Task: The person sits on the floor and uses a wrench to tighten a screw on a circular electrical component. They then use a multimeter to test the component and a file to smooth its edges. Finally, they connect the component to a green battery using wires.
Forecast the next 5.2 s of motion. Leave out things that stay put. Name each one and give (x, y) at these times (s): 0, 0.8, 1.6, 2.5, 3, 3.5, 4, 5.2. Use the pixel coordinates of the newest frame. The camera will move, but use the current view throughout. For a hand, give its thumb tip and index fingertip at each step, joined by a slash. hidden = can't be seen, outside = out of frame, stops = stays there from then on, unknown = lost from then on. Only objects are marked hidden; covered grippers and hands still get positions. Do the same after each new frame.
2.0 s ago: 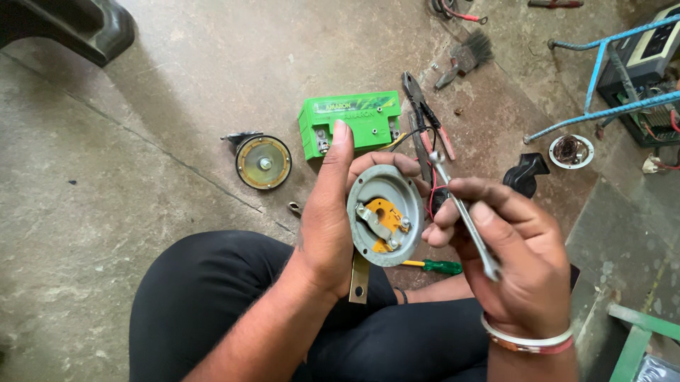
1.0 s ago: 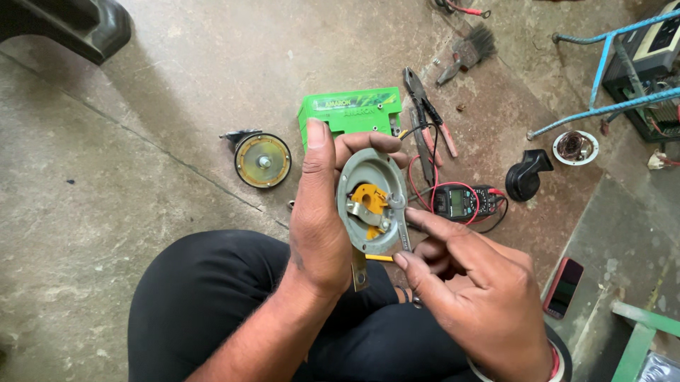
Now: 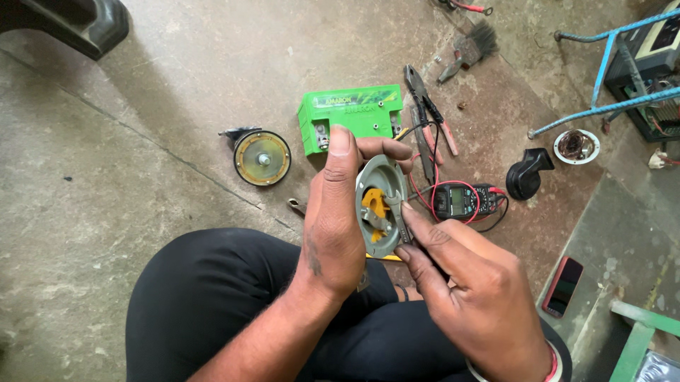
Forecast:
grey round horn housing with brass bracket: (380, 206) (406, 225) (399, 215) (360, 172) (350, 169) (363, 176) (359, 172) (353, 166)
small steel wrench: (403, 228) (471, 189) (514, 197) (514, 150) (364, 232) (363, 240) stops
left hand: (329, 137)/(406, 153) (370, 147)/(434, 179) (359, 134)/(425, 165) (311, 120)/(369, 126) (303, 120)/(356, 121) (318, 118)/(377, 129) (312, 117)/(370, 123) (306, 115)/(365, 114)
right hand: (406, 253)/(405, 204) (445, 208)/(493, 151) (504, 192)/(491, 195) (484, 169)/(489, 148) (369, 229)/(372, 218) (418, 165)/(428, 165) (422, 174)/(430, 176) (386, 198)/(398, 198)

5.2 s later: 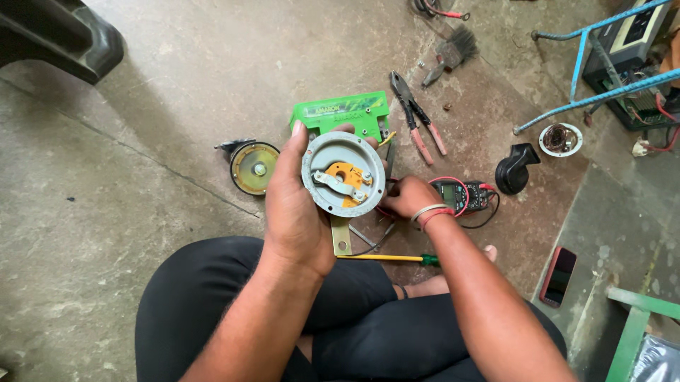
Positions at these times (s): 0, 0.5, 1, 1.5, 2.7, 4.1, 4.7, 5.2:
grey round horn housing with brass bracket: (343, 174) (343, 177) (344, 177) (342, 176) (403, 219) (415, 234) (413, 230) (416, 235)
flat metal file: (390, 161) (433, 151) (482, 140) (537, 128) (486, 167) (465, 166) (464, 167) (454, 171)
left hand: (295, 129)/(351, 124) (295, 130)/(351, 129) (296, 133)/(352, 131) (291, 129)/(348, 126) (392, 158)/(432, 188) (420, 185)/(435, 202) (413, 179)/(434, 193) (424, 187)/(437, 198)
right hand: (383, 202)/(395, 201) (392, 173)/(399, 171) (402, 174)/(394, 166) (534, 154)/(520, 149) (529, 119)/(510, 139) (492, 109)/(482, 112) (487, 112)/(475, 115) (474, 111)/(466, 115)

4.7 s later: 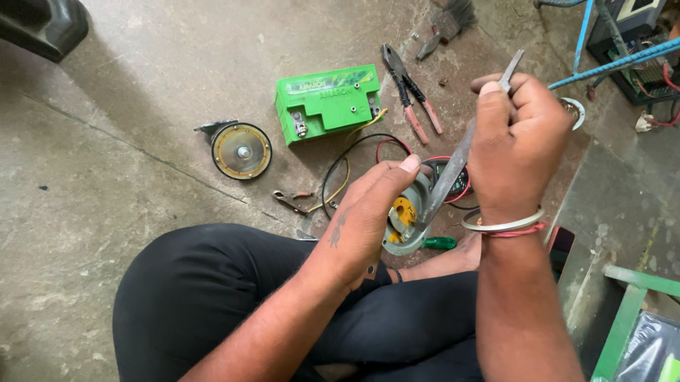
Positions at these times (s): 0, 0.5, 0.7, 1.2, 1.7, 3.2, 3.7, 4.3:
grey round horn housing with brass bracket: (407, 218) (410, 223) (412, 221) (408, 221) (395, 205) (398, 209) (380, 172) (465, 254)
flat metal file: (463, 149) (453, 153) (446, 152) (435, 140) (486, 119) hidden (406, 197) (406, 197)
left hand: (407, 162)/(431, 178) (420, 171)/(434, 182) (414, 169)/(430, 182) (403, 164)/(427, 182) (386, 145)/(421, 168) (359, 132)/(418, 151) (340, 131)/(375, 125) (486, 236)/(478, 253)
right hand: (491, 86)/(477, 91) (476, 86)/(467, 91) (462, 81)/(454, 94) (452, 73)/(443, 86) (500, 71)/(487, 75) (376, 159)/(366, 163) (428, 187)/(434, 159) (443, 264)/(474, 199)

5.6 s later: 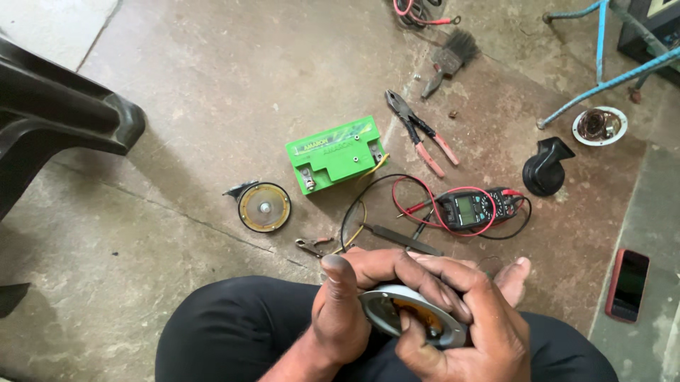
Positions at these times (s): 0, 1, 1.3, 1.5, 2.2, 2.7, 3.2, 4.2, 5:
grey round horn housing with brass bracket: (412, 315) (410, 316) (403, 323) (402, 326) (404, 326) (402, 325) (401, 333) (297, 211) (347, 224)
left hand: (320, 262)/(433, 316) (324, 268)/(435, 305) (310, 285)/(428, 318) (305, 292)/(424, 323) (310, 299)/(423, 322) (302, 290)/(430, 321) (279, 314)/(426, 330) (235, 194)/(296, 179) (299, 205)/(319, 186)
right hand: (401, 316)/(429, 263) (406, 317)/(429, 264) (399, 323)/(424, 271) (400, 327)/(423, 275) (401, 329)/(424, 277) (407, 331)/(423, 269) (397, 336)/(420, 281) (387, 271)/(385, 242) (285, 231)/(290, 213)

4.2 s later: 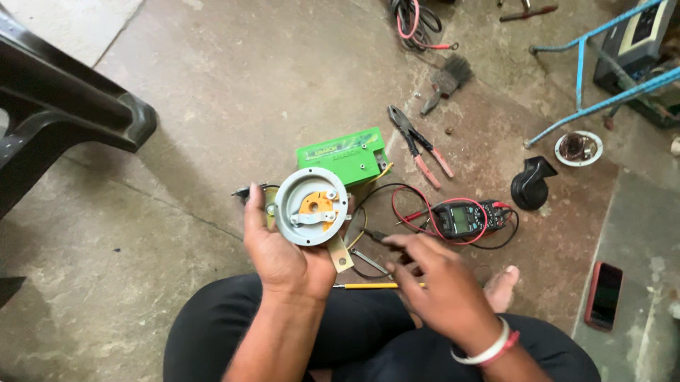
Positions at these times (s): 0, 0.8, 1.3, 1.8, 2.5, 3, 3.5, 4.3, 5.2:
grey round horn housing with brass bracket: (311, 207) (359, 219) (367, 229) (369, 225) (359, 233) (338, 218) (341, 211) (388, 218) (383, 237)
black horn trumpet with brass-rimmed diaphragm: (266, 205) (266, 205) (265, 221) (260, 222) (281, 222) (281, 227) (434, 225) (441, 207) (409, 229)
left hand: (254, 188)/(312, 176) (313, 201)/(331, 185) (329, 202)/(359, 191) (328, 202)/(363, 191) (311, 206)/(330, 180) (278, 196)/(325, 173) (304, 202)/(330, 172) (376, 220)/(379, 185) (362, 219)/(392, 200)
right hand: (391, 268)/(389, 241) (288, 232)/(293, 215) (279, 224)/(284, 214) (274, 226)/(272, 194) (293, 211)/(277, 181) (307, 213)/(297, 190) (452, 234)/(475, 183) (424, 235)/(459, 179) (409, 274)/(423, 209)

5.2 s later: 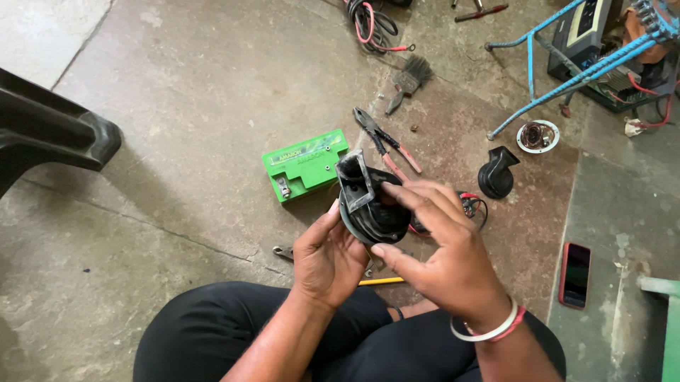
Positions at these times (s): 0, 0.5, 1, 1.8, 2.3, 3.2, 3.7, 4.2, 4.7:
grey round horn housing with brass bracket: (354, 221) (352, 213) (365, 213) (363, 212) (369, 214) (372, 207) (366, 210) (379, 203) (358, 197)
black horn trumpet with brass-rimmed diaphragm: (374, 204) (373, 195) (385, 193) (391, 194) (396, 197) (393, 179) (373, 175) (378, 162) (337, 166)
left hand: (333, 204)/(360, 185) (334, 203)/(360, 181) (342, 210)/(366, 175) (350, 217)/(363, 172) (357, 218)/(371, 175) (374, 235)/(359, 176) (357, 206)/(341, 186) (360, 215)/(367, 185) (342, 198)/(351, 183)
right hand: (379, 249)/(386, 187) (380, 246)/(390, 204) (390, 248)/(402, 187) (393, 256)/(415, 180) (394, 259)/(416, 177) (403, 244)/(400, 180) (401, 220)/(396, 193) (411, 207)/(399, 181) (405, 193)/(382, 182)

